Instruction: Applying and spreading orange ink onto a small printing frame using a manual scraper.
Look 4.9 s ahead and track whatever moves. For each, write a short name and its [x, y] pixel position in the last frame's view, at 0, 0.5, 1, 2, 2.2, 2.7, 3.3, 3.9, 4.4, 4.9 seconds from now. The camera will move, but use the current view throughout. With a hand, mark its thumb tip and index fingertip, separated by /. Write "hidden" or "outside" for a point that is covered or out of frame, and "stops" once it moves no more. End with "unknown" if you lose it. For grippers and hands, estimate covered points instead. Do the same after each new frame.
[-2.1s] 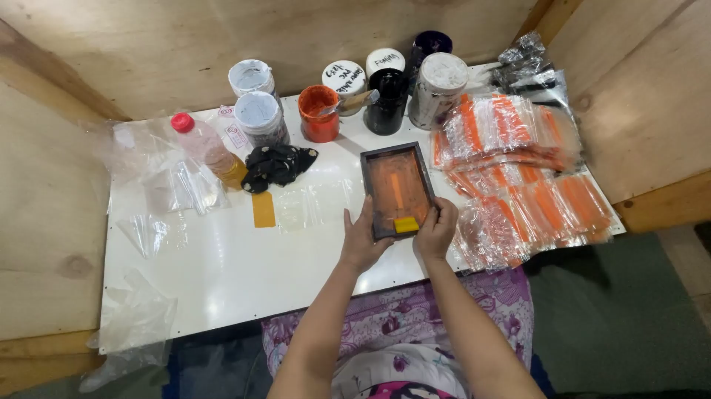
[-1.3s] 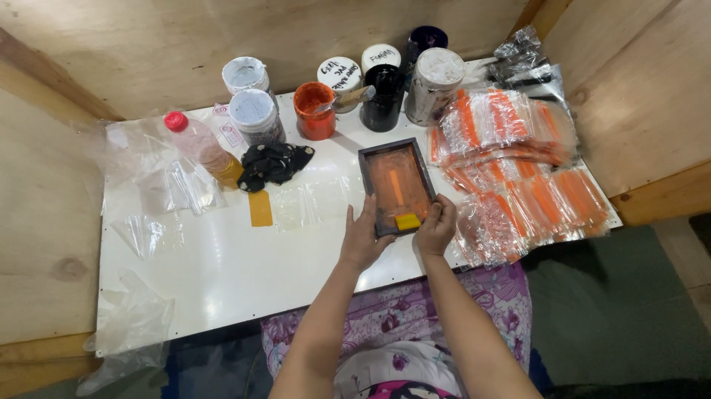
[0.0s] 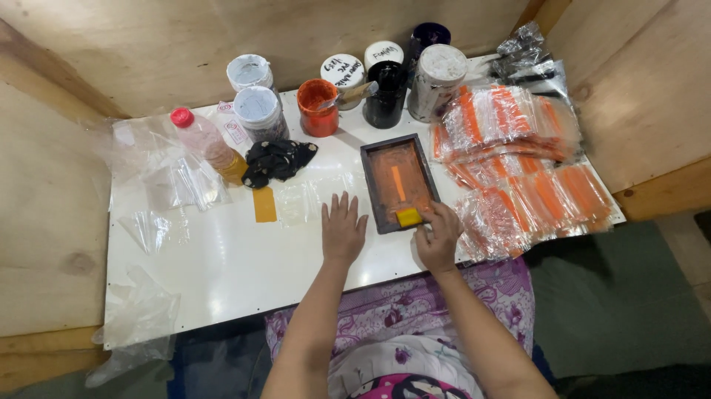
small yellow scraper: [409, 217] [406, 210] [415, 199] [398, 209] [406, 206] [398, 166] [401, 205] [397, 165] [397, 177] [409, 214]
left hand: [367, 215]/[356, 199] [401, 224]/[385, 198] stops
right hand: [422, 225]/[418, 215] [411, 214]/[411, 212] [422, 205]/[422, 204] [402, 213]/[408, 215] [415, 205]/[416, 202] [406, 170]/[406, 165] [414, 209]/[410, 208] [406, 164]/[406, 165] [412, 187]/[409, 183] [423, 218]/[423, 219]

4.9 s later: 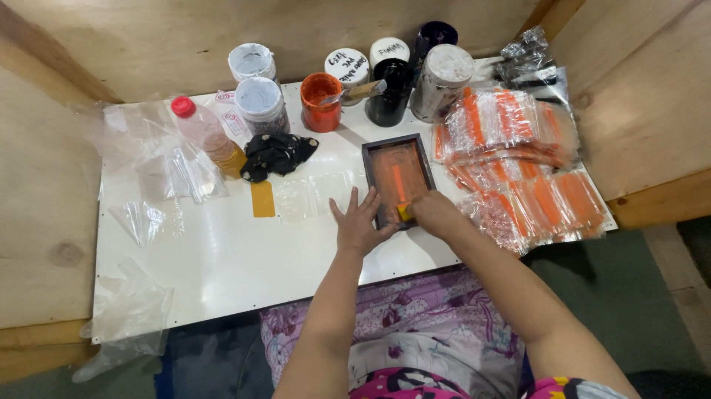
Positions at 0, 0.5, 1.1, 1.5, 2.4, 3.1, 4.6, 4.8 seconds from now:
small yellow scraper: [405, 211] [410, 171] [420, 207] [396, 208] [414, 210] [416, 189] [392, 160] [394, 167]
right hand: [418, 216]/[418, 216] [417, 172]/[412, 168] [432, 213]/[433, 212] [396, 216]/[389, 210] [415, 212]/[422, 212] [421, 190]/[420, 185] [402, 156]/[398, 162] [405, 163]/[401, 169]

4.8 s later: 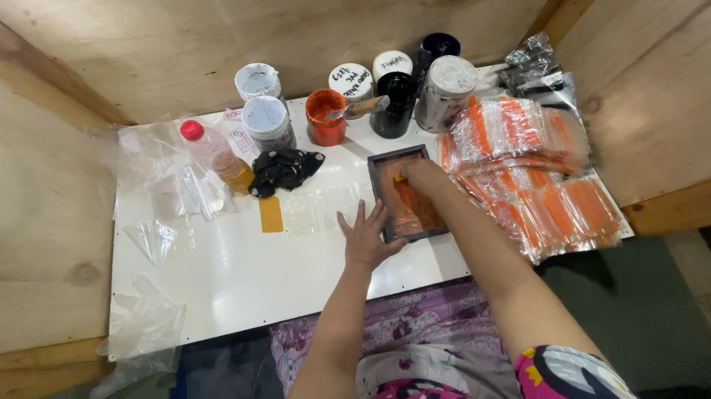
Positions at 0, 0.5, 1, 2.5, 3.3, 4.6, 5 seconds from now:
small yellow scraper: [400, 177] [404, 206] [433, 198] [401, 164] [397, 181] [410, 172] [417, 203]
right hand: [410, 173]/[407, 179] [408, 216]/[410, 212] [438, 198]/[439, 190] [401, 171]/[395, 167] [407, 181]/[405, 180] [420, 168]/[418, 173] [432, 206]/[430, 210]

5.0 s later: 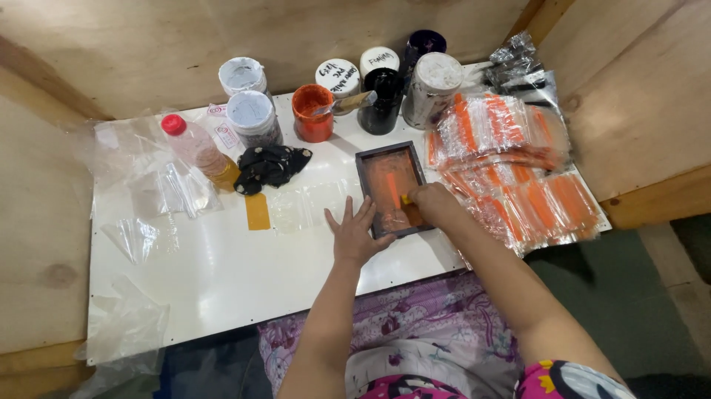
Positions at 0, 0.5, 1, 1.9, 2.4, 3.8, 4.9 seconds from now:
small yellow scraper: [405, 199] [406, 199] [384, 211] [402, 222] [411, 210] [417, 220] [418, 221]
left hand: [395, 235]/[375, 203] [396, 235]/[375, 204] [395, 236]/[375, 203] [396, 234]/[375, 203] [395, 235]/[374, 204] [362, 221]/[341, 201] [365, 224]/[351, 206]
right hand: [420, 203]/[418, 206] [412, 198]/[408, 191] [391, 217]/[391, 218] [416, 227]/[407, 225] [423, 215]/[417, 212] [409, 219]/[419, 202] [425, 198]/[428, 187]

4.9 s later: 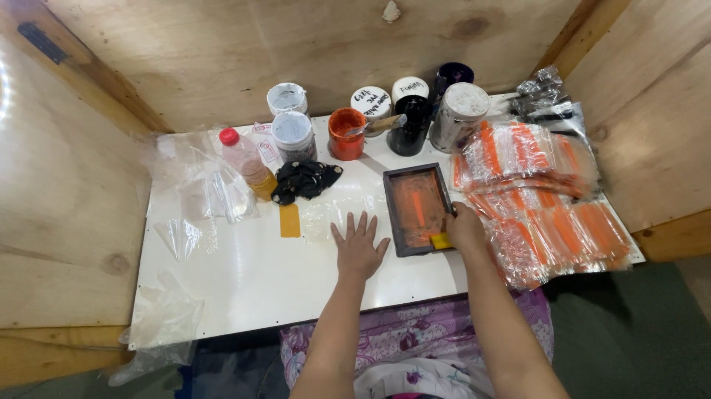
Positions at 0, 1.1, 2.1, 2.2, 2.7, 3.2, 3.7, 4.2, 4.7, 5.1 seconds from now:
small dark printing frame with orange ink: [419, 208] [420, 208] [419, 208] [419, 208] [419, 208] [419, 208] [419, 208] [421, 206] [444, 192] [436, 188]
small yellow scraper: [440, 239] [440, 239] [440, 239] [440, 239] [440, 239] [440, 239] [440, 239] [443, 238] [463, 225] [456, 222]
right hand: [448, 217]/[451, 208] [450, 222]/[454, 206] [449, 224]/[452, 208] [449, 224]/[451, 209] [448, 219]/[450, 208] [449, 220]/[451, 209] [451, 218]/[452, 209] [451, 218]/[452, 208] [468, 210]/[468, 198] [465, 206]/[465, 193]

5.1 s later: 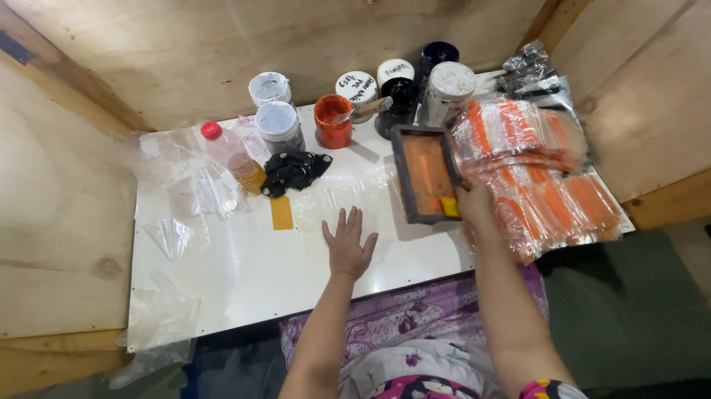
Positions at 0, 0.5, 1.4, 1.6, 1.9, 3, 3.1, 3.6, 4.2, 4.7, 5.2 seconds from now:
small dark printing frame with orange ink: [428, 173] [378, 194] stops
small yellow scraper: [450, 206] [402, 219] stops
left hand: [376, 231]/[361, 211] [376, 244]/[357, 221] [374, 240]/[356, 219] [374, 240]/[356, 219] [374, 241]/[356, 220] [374, 242]/[356, 221] [373, 242]/[356, 221] [375, 240]/[354, 217] [359, 209]/[350, 196] [361, 203]/[351, 188] [356, 205]/[349, 187]
right hand: [457, 189]/[458, 176] [412, 200]/[411, 187] [415, 201]/[414, 192] [418, 201]/[415, 193] [421, 202]/[416, 195] [423, 204]/[416, 198] [423, 203]/[416, 199] [421, 204]/[415, 201] [415, 206]/[412, 206] [414, 207]/[410, 207] [397, 226]/[399, 215]

